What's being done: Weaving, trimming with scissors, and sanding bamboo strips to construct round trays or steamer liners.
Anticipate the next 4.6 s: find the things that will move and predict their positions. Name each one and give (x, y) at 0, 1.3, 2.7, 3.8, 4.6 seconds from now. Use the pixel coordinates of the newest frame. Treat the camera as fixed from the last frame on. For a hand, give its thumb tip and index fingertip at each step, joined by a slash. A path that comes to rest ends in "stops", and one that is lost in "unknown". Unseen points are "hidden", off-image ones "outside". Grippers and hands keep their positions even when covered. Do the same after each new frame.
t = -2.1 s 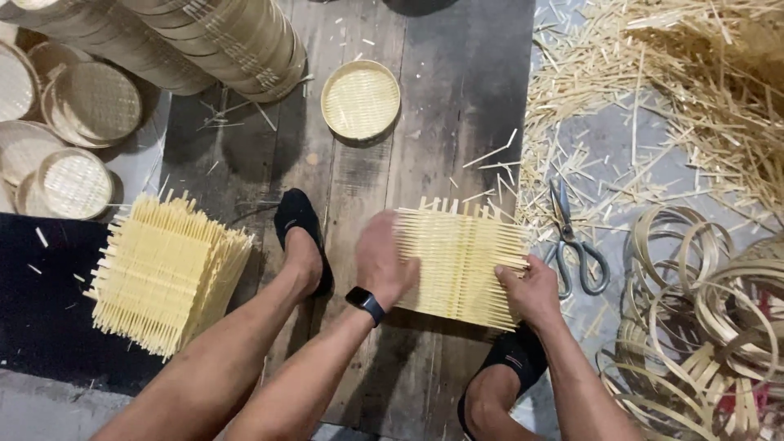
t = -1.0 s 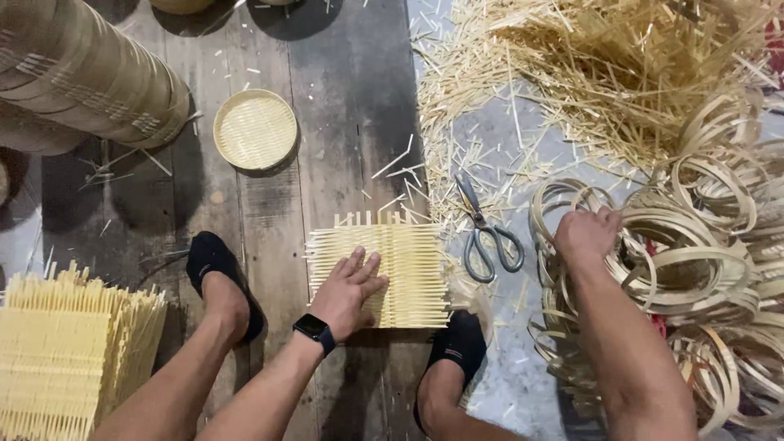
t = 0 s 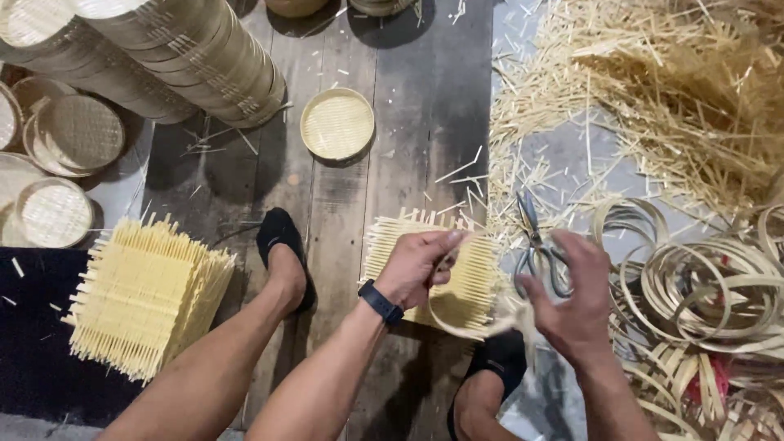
bamboo rim hoop: (478, 284) (463, 297) (436, 269) (433, 276) (444, 273)
left hand: (453, 233)/(465, 243) (435, 238)/(432, 258) (394, 261)/(389, 261) (393, 267)/(389, 264) (435, 230)/(437, 228)
right hand: (520, 270)/(545, 236) (511, 245)/(514, 274) (477, 269)/(482, 264) (478, 271)/(485, 266) (434, 311)/(432, 321)

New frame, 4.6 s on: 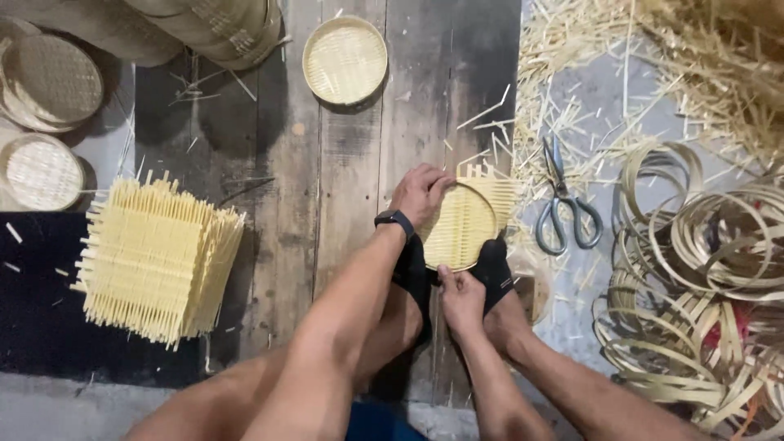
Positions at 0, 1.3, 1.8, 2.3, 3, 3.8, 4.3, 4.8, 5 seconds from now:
woven bamboo mat: (461, 223) (447, 182) (464, 155) (475, 217) (479, 215) (465, 202) (459, 207) (470, 201) (471, 199)
bamboo rim hoop: (456, 227) hidden (450, 168) (459, 210) (475, 209) (469, 203) (469, 208) (476, 209) (476, 208)
round wooden mold: hidden (433, 178) (450, 168) (463, 210) (481, 209) (473, 204) (477, 208) stops
large metal scissors: (561, 198) (561, 198) (560, 196) (556, 214) (527, 206) (539, 206) (533, 204) (537, 203) (529, 201)
left hand: (448, 181)/(449, 179) (441, 222)/(447, 209) (471, 193)/(428, 148) (463, 244)/(482, 189) (481, 229)/(459, 177) (493, 227)/(477, 176) (486, 233)/(466, 172) (500, 234)/(466, 172) (496, 233)/(467, 170)
right hand: (445, 266)/(442, 275) (597, 254)/(601, 247) (549, 239)/(561, 221) (537, 233)/(555, 222) (534, 226)/(557, 211) (535, 227)/(561, 208) (532, 225)/(558, 208) (536, 225)/(562, 208) (544, 221)/(555, 207)

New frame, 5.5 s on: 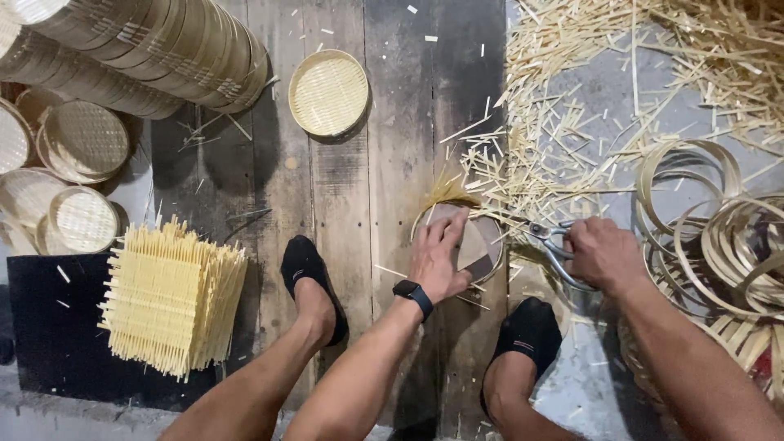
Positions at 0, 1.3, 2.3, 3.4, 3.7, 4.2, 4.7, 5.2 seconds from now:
woven bamboo mat: (456, 235) hidden hidden hidden hidden (464, 250) (454, 255) (494, 272)
bamboo rim hoop: (458, 244) (458, 241) (466, 252) (468, 252) (466, 258) (466, 254) (457, 255) (494, 275)
round wooden mold: (463, 243) (459, 241) (465, 257) (467, 250) (466, 257) (486, 258) (510, 273) (562, 274)
large metal scissors: (537, 233) (534, 232) (577, 222) stops
left hand: (464, 274)/(464, 209) (467, 273)/(477, 223) (461, 213)/(456, 209) (429, 250)/(424, 245) (440, 271)/(447, 269) (448, 252)/(445, 234) (418, 224)/(425, 218) (516, 303)/(497, 253)
right hand: (563, 251)/(577, 237) (560, 253)/(574, 236) (512, 249)/(518, 241) (507, 263)/(508, 266) (498, 277)/(502, 285) (475, 273)/(507, 242) (530, 278)/(519, 242) (587, 286)/(572, 249)

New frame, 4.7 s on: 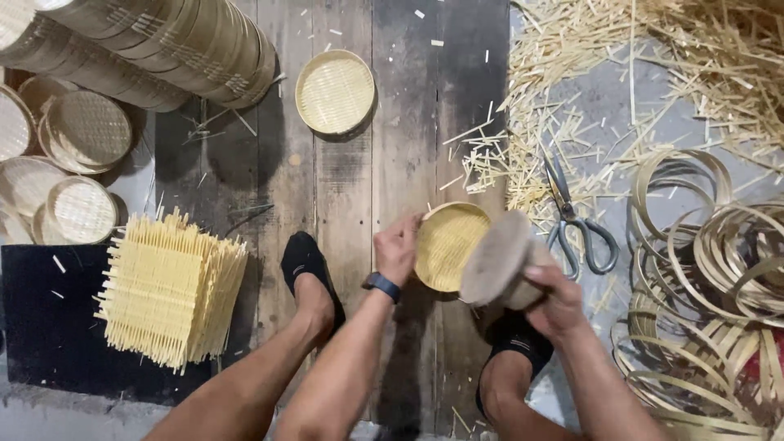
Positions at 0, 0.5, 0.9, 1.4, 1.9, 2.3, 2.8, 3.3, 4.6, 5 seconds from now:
woven bamboo mat: (451, 247) (490, 264) (460, 242) (322, 91) (330, 94) stops
bamboo rim hoop: (453, 247) (490, 267) (460, 242) (322, 91) (330, 94) stops
round wooden mold: (505, 263) (554, 265) (565, 256) (561, 282) (522, 273) (451, 259) (463, 251) (460, 246) hidden hidden
woven bamboo mat: hidden hidden hidden hidden hidden (136, 314) (142, 308) (93, 294) (448, 253) (446, 249)
left hand: (416, 217)/(422, 212) (508, 295)/(491, 247) (472, 293)/(476, 270) (329, 146)/(338, 130) (375, 177)/(368, 166) (395, 248)/(390, 228) (176, 318)/(156, 314) (73, 276)/(67, 284) (424, 277)/(400, 281) (434, 291)/(438, 295)
right hand: (524, 268)/(514, 235) (578, 276)/(563, 242) (594, 276)/(580, 239) (595, 296)/(587, 256) (545, 294)/(539, 251) (494, 257)/(492, 268) (500, 266)/(493, 278) (510, 264)/(500, 274) (487, 250)/(492, 239) (488, 249)/(496, 239)

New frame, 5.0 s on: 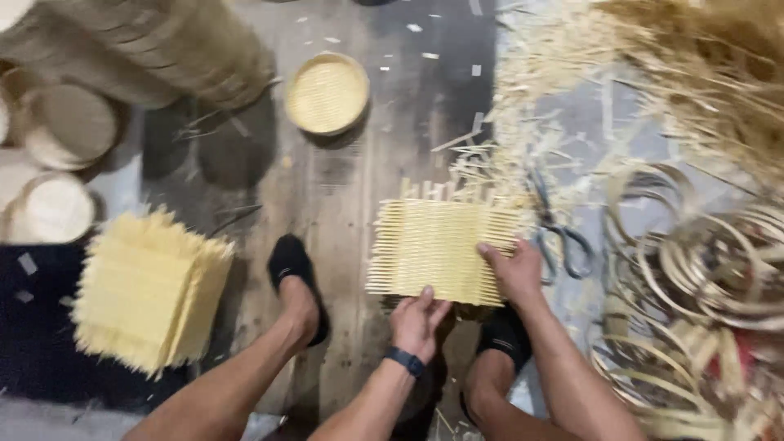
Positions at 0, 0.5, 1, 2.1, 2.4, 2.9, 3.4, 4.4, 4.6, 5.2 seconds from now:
woven bamboo mat: (443, 247) (453, 253) (458, 246) stops
bamboo rim hoop: hidden outside (619, 256) (491, 251) (485, 273) (482, 252) (453, 251) (456, 246) stops
left hand: (430, 288)/(433, 292) (435, 294)/(436, 297) (536, 278)/(544, 258) (433, 204)/(470, 229) (439, 209)/(444, 229) (414, 199)/(420, 221) (407, 239)/(404, 229) (412, 245)/(404, 234) (413, 241)/(406, 235) (445, 219)/(443, 202)
right hand: (483, 249)/(490, 239) (781, 302)/outside (676, 284)/(678, 286) (536, 242)/(534, 224) (562, 233)/(536, 247) (560, 232)/(532, 245) (499, 244)/(505, 232) (501, 242)/(507, 233) (500, 241)/(506, 231) (455, 284)/(455, 304)

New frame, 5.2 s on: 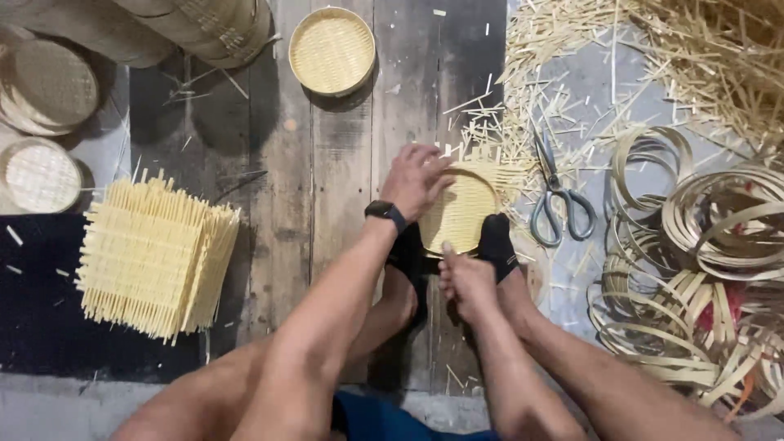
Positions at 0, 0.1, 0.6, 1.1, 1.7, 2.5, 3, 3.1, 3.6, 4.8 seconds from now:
large metal scissors: (554, 190) (554, 190) (554, 190) (554, 190) (554, 190) (554, 190) (554, 190) (554, 190) (550, 187) (540, 215)
woven bamboo mat: (461, 208) (463, 216) (460, 211) (462, 207) (442, 205) (442, 209) (441, 221) (462, 207) (476, 196) (489, 201)
bamboo rim hoop: (457, 212) (455, 221) (456, 215) (458, 212) (441, 206) (441, 209) (441, 219) (455, 201) (455, 192) (466, 196)
left hand: (443, 182)/(440, 164) (450, 178)/(451, 169) (446, 177)/(448, 171) (445, 171)/(449, 168) (435, 164)/(436, 163) (408, 181)/(401, 189) (448, 197)/(441, 177) (456, 201)/(456, 180) (467, 215)/(443, 175) (493, 210)/(441, 165)
right hand: (451, 247)/(450, 266) (441, 253)/(438, 269) (443, 256)/(441, 270) (443, 256)/(449, 268) (455, 165)/(452, 166) (415, 158)/(437, 171) (580, 215)/(586, 216) (596, 258)/(599, 253) (543, 227)/(566, 205) (528, 232)/(557, 224)

